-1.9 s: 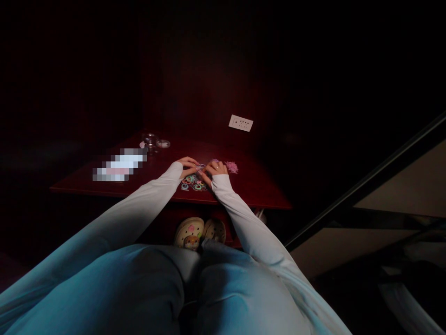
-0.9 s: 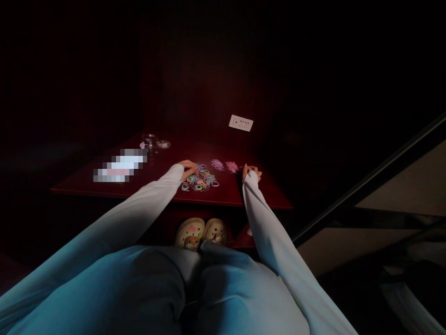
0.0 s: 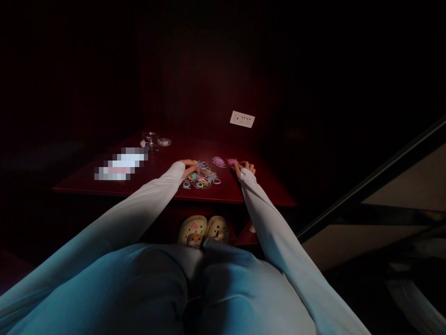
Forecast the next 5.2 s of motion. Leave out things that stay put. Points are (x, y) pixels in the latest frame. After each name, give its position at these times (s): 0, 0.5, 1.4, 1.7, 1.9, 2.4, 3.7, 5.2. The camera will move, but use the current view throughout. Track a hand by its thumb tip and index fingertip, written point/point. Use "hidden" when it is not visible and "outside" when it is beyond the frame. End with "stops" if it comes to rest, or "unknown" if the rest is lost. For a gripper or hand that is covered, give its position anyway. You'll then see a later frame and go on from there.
right hand: (234, 164)/(232, 166) (244, 161)/(237, 167) (238, 164)/(234, 170) (233, 165)/(230, 168) (239, 162)/(235, 166) (239, 163)/(235, 167) (230, 164)/(227, 165) (234, 163)/(233, 164)

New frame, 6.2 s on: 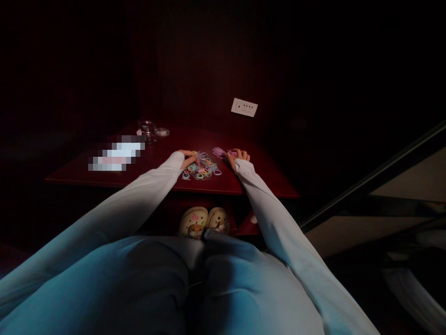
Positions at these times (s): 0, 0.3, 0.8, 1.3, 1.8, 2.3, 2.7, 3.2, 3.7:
right hand: (228, 154)/(226, 155) (229, 154)/(227, 154) (229, 153)/(226, 157) (236, 151)/(232, 156) (235, 155)/(232, 157) (234, 154)/(233, 155) (244, 148)/(238, 153) (233, 153)/(234, 153) (232, 153)/(232, 152)

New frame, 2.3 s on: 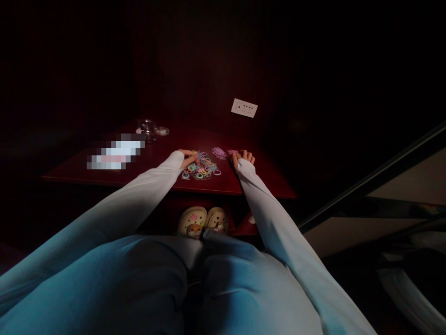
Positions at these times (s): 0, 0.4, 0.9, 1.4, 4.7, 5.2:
left hand: (200, 155)/(198, 163) (200, 156)/(197, 163) (199, 156)/(197, 163) (198, 155)/(196, 161) (193, 156)/(197, 157) (205, 169)/(210, 170)
right hand: (233, 154)/(232, 155) (243, 148)/(238, 154) (233, 154)/(233, 153) (232, 153)/(232, 153) (219, 152)/(212, 160) (219, 152)/(217, 155)

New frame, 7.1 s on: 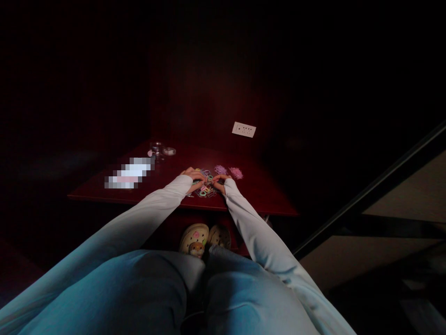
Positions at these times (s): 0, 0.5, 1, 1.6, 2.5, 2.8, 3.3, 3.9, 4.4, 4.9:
right hand: (211, 182)/(212, 182) (205, 180)/(208, 181) (204, 179)/(208, 180) (210, 174)/(210, 175) (210, 174)/(209, 174) (209, 173)/(208, 174) (209, 172)/(208, 173) (207, 173)/(206, 175) (211, 171)/(209, 177) (208, 173)/(210, 181)

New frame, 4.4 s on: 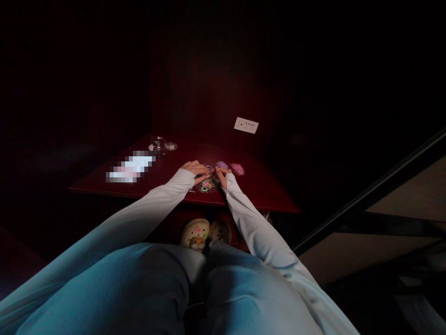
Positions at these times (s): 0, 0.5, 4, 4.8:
right hand: (213, 166)/(210, 173) (210, 169)/(212, 177) (232, 160)/(226, 171) (208, 172)/(208, 174)

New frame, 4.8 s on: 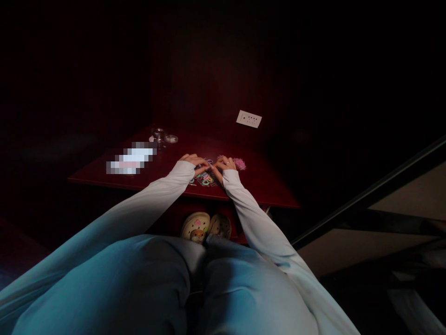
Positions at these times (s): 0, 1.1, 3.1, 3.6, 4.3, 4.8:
right hand: (209, 166)/(209, 168) (211, 165)/(211, 168) (230, 155)/(230, 164) (228, 159)/(225, 168) (219, 156)/(212, 166) (230, 154)/(218, 166)

